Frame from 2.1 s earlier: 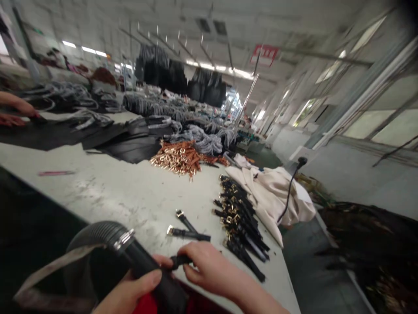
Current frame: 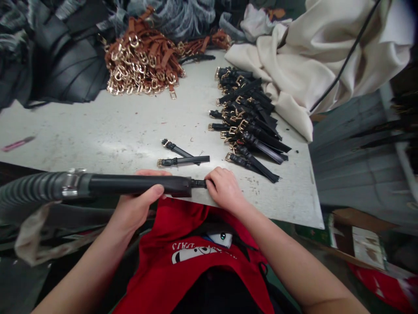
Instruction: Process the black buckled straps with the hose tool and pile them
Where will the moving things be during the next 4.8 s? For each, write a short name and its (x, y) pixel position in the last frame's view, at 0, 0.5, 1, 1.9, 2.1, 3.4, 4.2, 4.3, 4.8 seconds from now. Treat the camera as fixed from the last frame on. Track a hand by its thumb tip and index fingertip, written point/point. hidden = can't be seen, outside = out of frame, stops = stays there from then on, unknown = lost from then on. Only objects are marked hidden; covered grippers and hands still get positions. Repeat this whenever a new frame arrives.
black nozzle with gray hose: (108, 185) (135, 190) (121, 177) (71, 214) (69, 215) (73, 216) (79, 217) stops
black buckled strap: (208, 183) (212, 183) (208, 183) (205, 197) stops
left hand: (173, 185)/(166, 178) (179, 192)/(173, 184) (166, 175)/(163, 171) (130, 206)/(130, 194) (130, 206)/(130, 195) (130, 207)/(132, 197) (137, 213)/(137, 201) stops
right hand: (209, 180)/(207, 182) (209, 180)/(208, 182) (209, 180)/(208, 182) (202, 200)/(200, 199) (202, 201)/(199, 199) (203, 199)/(200, 198) stops

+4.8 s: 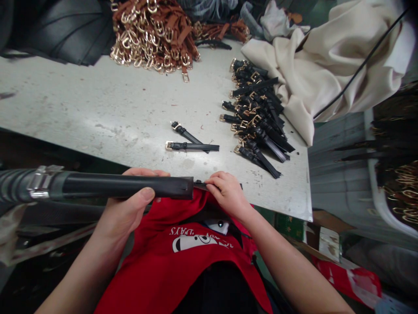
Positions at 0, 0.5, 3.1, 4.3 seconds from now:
black nozzle with gray hose: (96, 185) (114, 172) (125, 171) (129, 174)
black buckled strap: (208, 187) (210, 177) (205, 175) (210, 176)
left hand: (156, 188)/(152, 178) (173, 175)/(167, 167) (177, 173)/(174, 167) (181, 172)/(178, 166)
right hand: (207, 184)/(203, 185) (210, 171)/(208, 171) (209, 175)/(210, 180) (212, 171)/(212, 177)

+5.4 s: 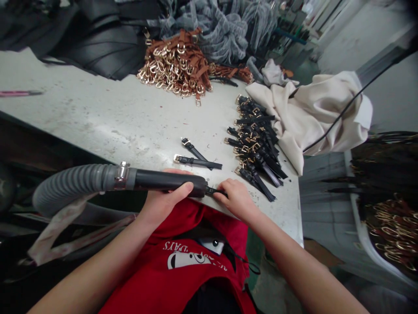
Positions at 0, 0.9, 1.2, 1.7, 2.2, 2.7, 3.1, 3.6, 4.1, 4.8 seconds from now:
black nozzle with gray hose: (146, 180) (146, 172) (147, 169) (137, 172) (136, 179) (144, 177) (183, 171) (108, 173) (88, 180) (56, 191)
black buckled strap: (219, 192) (223, 195) (216, 194) (214, 194) (214, 194) (215, 194) (224, 193) (221, 193) (248, 180) (257, 179)
right hand: (214, 194)/(217, 193) (218, 195)/(214, 184) (216, 195)/(210, 194) (216, 195)/(210, 194) (217, 195)/(211, 194) (217, 195)/(212, 193) (219, 195)/(216, 184) (220, 197)/(220, 189) (255, 189)/(249, 187) (198, 171)/(196, 167)

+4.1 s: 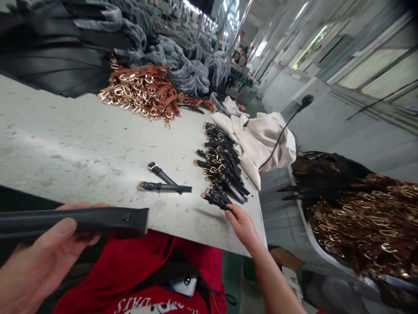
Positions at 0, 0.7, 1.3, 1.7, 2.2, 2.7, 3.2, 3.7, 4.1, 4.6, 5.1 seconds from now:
black nozzle with gray hose: outside outside (70, 207) (88, 191) (117, 185) (114, 191) (71, 192) (92, 189) outside outside (93, 201)
black buckled strap: (165, 188) (166, 194) (177, 214) (179, 214) (179, 216) (180, 214) (176, 215) (178, 214) (177, 214) (182, 210) (185, 214)
right hand: (226, 211)/(221, 209) (169, 198)/(166, 193) (172, 216)/(171, 210) (177, 218)/(175, 215) (177, 217)/(175, 215) (176, 218)/(175, 214) (176, 217)/(175, 215) (176, 218)/(175, 214) (178, 218)/(178, 215) (180, 214)/(177, 210) (178, 214)/(173, 211)

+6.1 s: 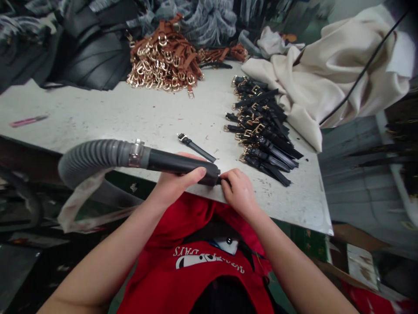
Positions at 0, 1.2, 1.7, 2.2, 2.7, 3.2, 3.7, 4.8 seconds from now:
black nozzle with gray hose: (157, 160) (118, 188) (119, 178) (130, 177) (94, 191) (151, 171) (135, 179) (120, 195)
black buckled strap: (225, 181) (218, 182) (219, 183) (222, 181) (222, 182) (231, 184) (231, 185) (270, 137)
left hand: (198, 172)/(196, 165) (167, 183)/(164, 177) (166, 172)/(165, 168) (179, 176)/(177, 171) (150, 183)/(149, 177) (199, 171)/(194, 167) (183, 176)/(179, 171) (146, 188)/(148, 181)
right hand: (223, 181)/(219, 181) (217, 183)/(212, 181) (217, 183)/(212, 181) (217, 183)/(213, 181) (230, 182)/(226, 182) (232, 181)/(226, 182) (229, 185)/(227, 184) (281, 134)/(274, 136)

